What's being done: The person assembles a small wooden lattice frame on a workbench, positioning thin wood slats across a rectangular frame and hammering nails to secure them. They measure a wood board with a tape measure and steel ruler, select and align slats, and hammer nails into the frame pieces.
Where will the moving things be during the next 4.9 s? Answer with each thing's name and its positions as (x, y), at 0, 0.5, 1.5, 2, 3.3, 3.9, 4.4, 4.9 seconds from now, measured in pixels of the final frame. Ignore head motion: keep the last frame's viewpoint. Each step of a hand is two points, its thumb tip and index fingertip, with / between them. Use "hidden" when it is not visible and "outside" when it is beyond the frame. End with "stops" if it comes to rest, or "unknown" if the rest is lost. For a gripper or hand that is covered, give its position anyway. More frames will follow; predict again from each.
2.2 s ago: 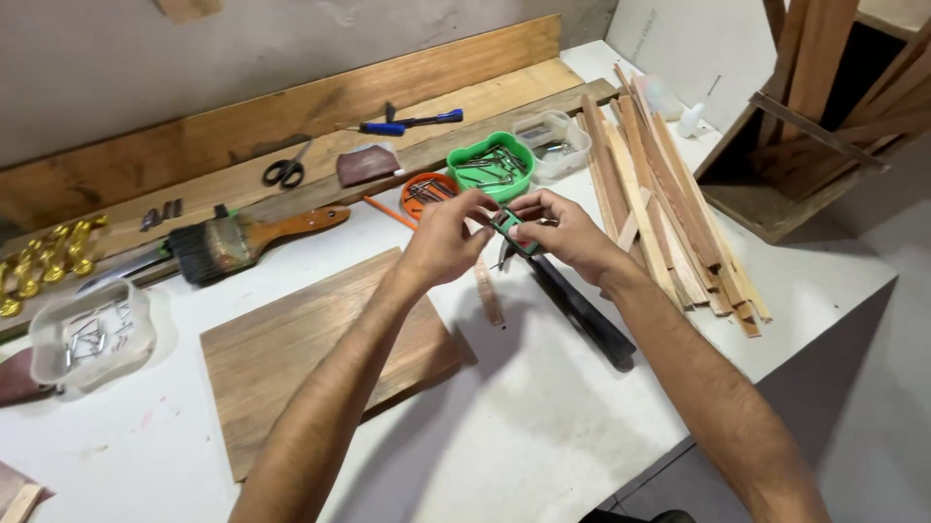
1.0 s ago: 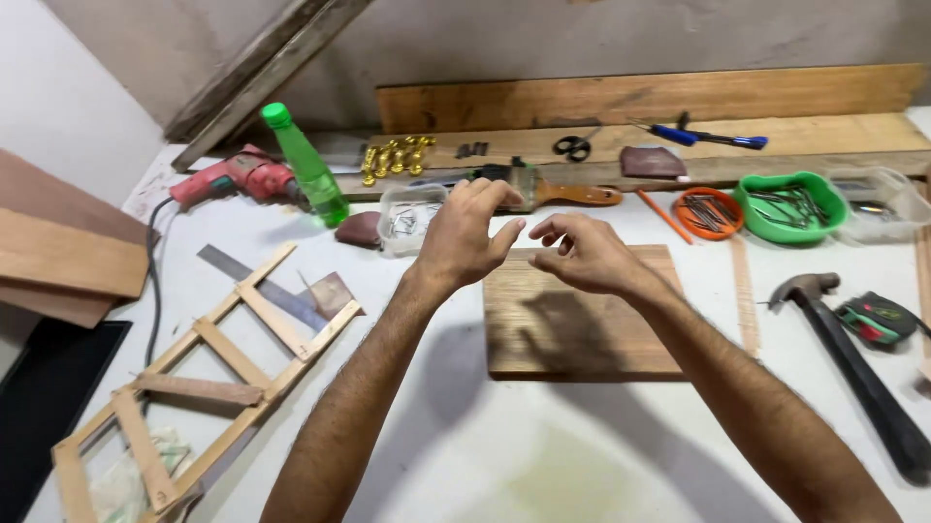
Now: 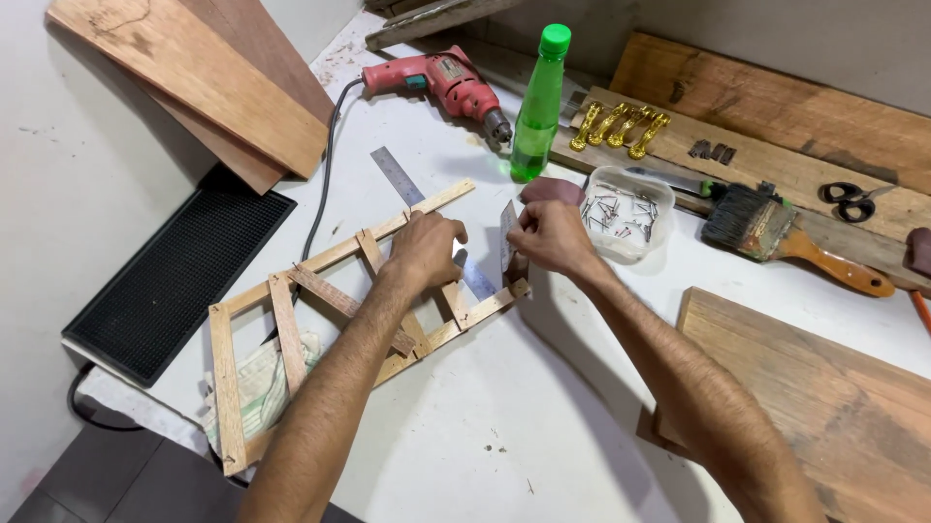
folded piece of sandpaper: (511, 244) (529, 176) (515, 197) stops
steel ruler: (435, 230) (435, 230) (447, 234) (454, 219) (493, 155) (610, 195) (621, 224) (662, 233)
left hand: (454, 278)/(458, 243) (464, 254)/(455, 222) (433, 240)/(400, 205) (433, 237)/(401, 200) (429, 223)/(401, 199) (571, 172)/(565, 190) (578, 213)/(569, 225) (379, 260)/(369, 244)
right hand: (518, 236)/(522, 240) (512, 198)/(537, 182) (467, 274)/(488, 265) (495, 261)/(504, 244) (545, 220)/(541, 208) (714, 231)/(712, 209) (701, 222)/(704, 217) (499, 325)/(486, 286)

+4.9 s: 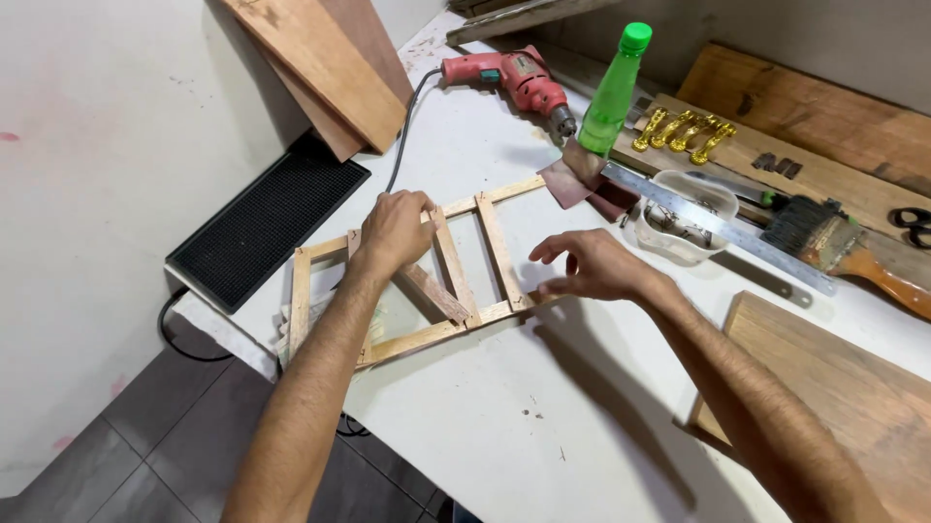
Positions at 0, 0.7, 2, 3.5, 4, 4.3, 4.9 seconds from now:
wooden lattice frame: (415, 279) (412, 282) (516, 270) (497, 277) (506, 292) stops
left hand: (435, 226)/(427, 211) (383, 235)/(385, 226) (530, 214)/(546, 206) (425, 228)/(409, 214) (520, 210)/(519, 186) (714, 278)/(723, 259) outside
right hand: (541, 295)/(532, 258) (516, 319)/(495, 298) (551, 373)/(553, 350) (595, 260)/(591, 249) (670, 264)/(684, 252) (865, 347)/(885, 333) outside

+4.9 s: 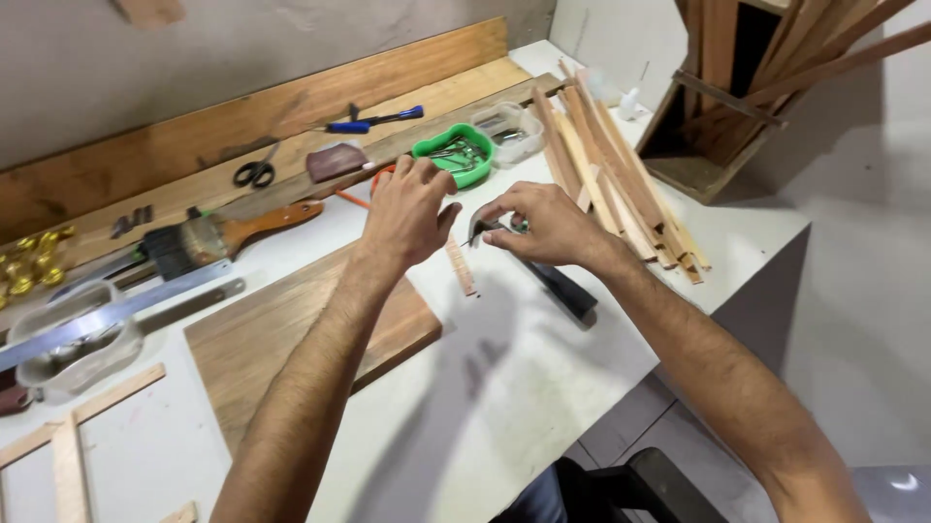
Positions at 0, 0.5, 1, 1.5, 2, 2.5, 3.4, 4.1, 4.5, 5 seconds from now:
long pale wood slat: (607, 182) (639, 194) (633, 191) (487, 163) (277, 304) (307, 328) (304, 331) (288, 345) (286, 340) (288, 336)
left hand: (456, 209)/(448, 191) (587, 205)/(588, 190) (591, 199)/(602, 170) (467, 181)/(470, 134) (278, 315)/(261, 299) (297, 352)/(290, 342) (268, 367)/(271, 356) (240, 402)/(233, 396) (325, 315)/(317, 309) (462, 249)/(460, 235)
right hand: (487, 242)/(485, 223) (630, 205)/(637, 193) (630, 228)/(641, 202) (508, 209)/(516, 177) (337, 297)/(326, 278) (354, 315)/(344, 302) (340, 346)/(345, 304) (293, 397)/(299, 341) (398, 307)/(407, 276) (518, 262)/(526, 230)

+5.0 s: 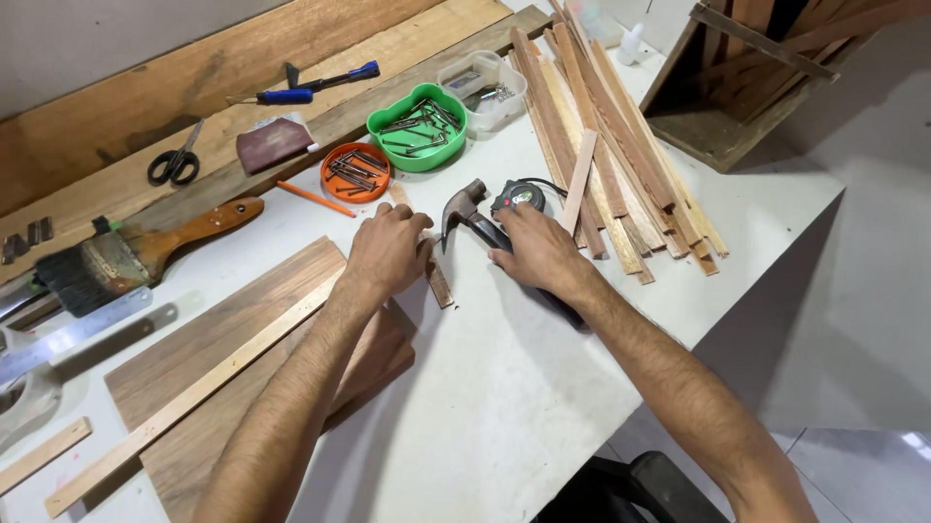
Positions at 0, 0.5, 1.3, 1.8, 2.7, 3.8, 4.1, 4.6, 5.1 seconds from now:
long pale wood slat: (218, 373) (228, 367) outside outside outside (197, 398) (236, 360) (237, 341) (234, 313)
claw hammer with black handle: (516, 261) (518, 257) (386, 286) (357, 292) (398, 290) (564, 285) stops
left hand: (426, 246)/(423, 228) (359, 287)/(333, 275) (232, 275)/(202, 272) (151, 319)/(116, 327) (242, 291)/(202, 284) (359, 305)/(351, 292) (299, 340)/(279, 324) (217, 374)/(199, 365) (212, 346)/(195, 340)
right hand: (493, 257)/(502, 217) (472, 226)/(486, 212) (332, 232)/(330, 272) (290, 221)/(285, 270) (327, 246)/(324, 264) (369, 296)/(352, 276) (375, 260)/(370, 252) (294, 314)/(286, 303) (290, 285)/(282, 276)

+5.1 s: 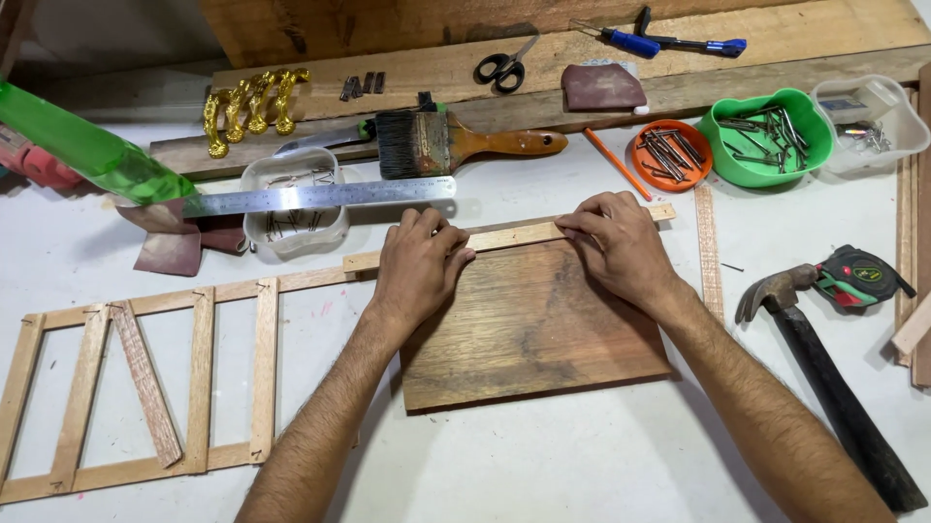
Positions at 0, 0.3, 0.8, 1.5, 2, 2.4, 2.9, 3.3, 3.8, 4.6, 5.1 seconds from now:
green and black tape measure: (855, 278) (855, 278) (855, 278) (855, 278) (855, 278) (855, 278) (874, 262) (891, 261) (635, 199) (381, 243) (384, 229)
left hand: (474, 254)/(460, 240) (475, 248)/(462, 235) (475, 249)/(463, 237) (460, 244)/(448, 220) (751, 193)/(752, 168) (833, 253)/(839, 220) (840, 274)/(847, 239) (842, 264)/(841, 231) (558, 176)/(556, 175) (334, 231)/(354, 236) (348, 212)/(369, 209)
right hand: (567, 236)/(562, 223) (568, 234)/(564, 221) (563, 233)/(561, 222) (574, 208)/(572, 179) (903, 219)/(909, 195) (865, 289)/(891, 221) (845, 300)/(877, 234) (839, 299)/(883, 229) (593, 218)/(624, 146) (350, 254)/(351, 219) (365, 214)/(376, 161)

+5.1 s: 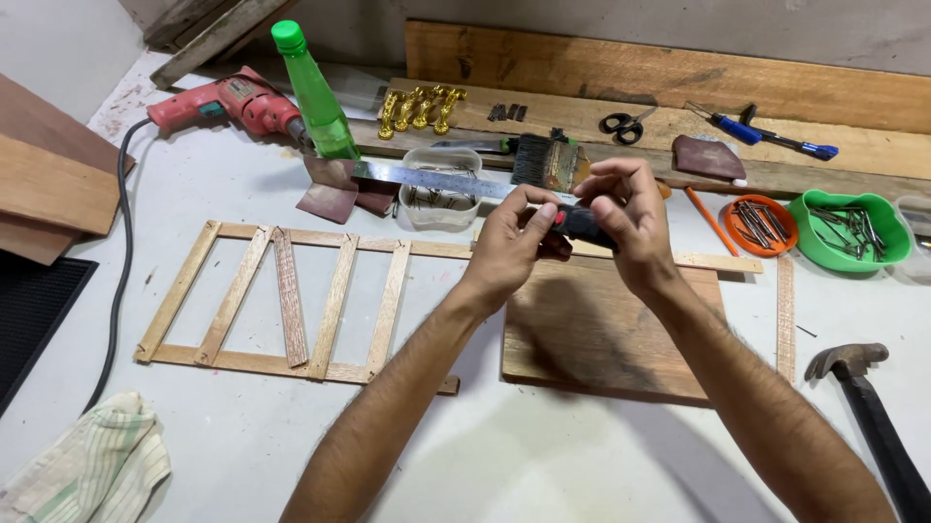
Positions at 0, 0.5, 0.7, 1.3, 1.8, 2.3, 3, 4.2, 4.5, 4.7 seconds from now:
green and black tape measure: (585, 224) (593, 223) (589, 235) (622, 250) (656, 253) (655, 255) (684, 262) (850, 280) (847, 284) (870, 290)
long pale wood slat: (611, 253) (611, 253) (611, 253) (611, 253) (611, 253) (611, 253) (618, 267) (640, 274) (629, 275) (639, 273)
left hand: (554, 205)/(564, 208) (543, 211)/(554, 224) (552, 225)/(557, 233) (508, 228)/(497, 238) (495, 241)/(480, 237) (495, 240)/(486, 239) (511, 235)/(500, 234) (633, 264)/(620, 261) stops
right hand: (600, 203)/(597, 171) (574, 250)/(593, 192) (572, 250)/(587, 215) (600, 262)/(595, 238) (649, 258)/(626, 248) (642, 261)/(627, 252) (667, 263)/(649, 255) (819, 288)/(807, 277) (821, 289)/(808, 274) (846, 293)/(848, 263)

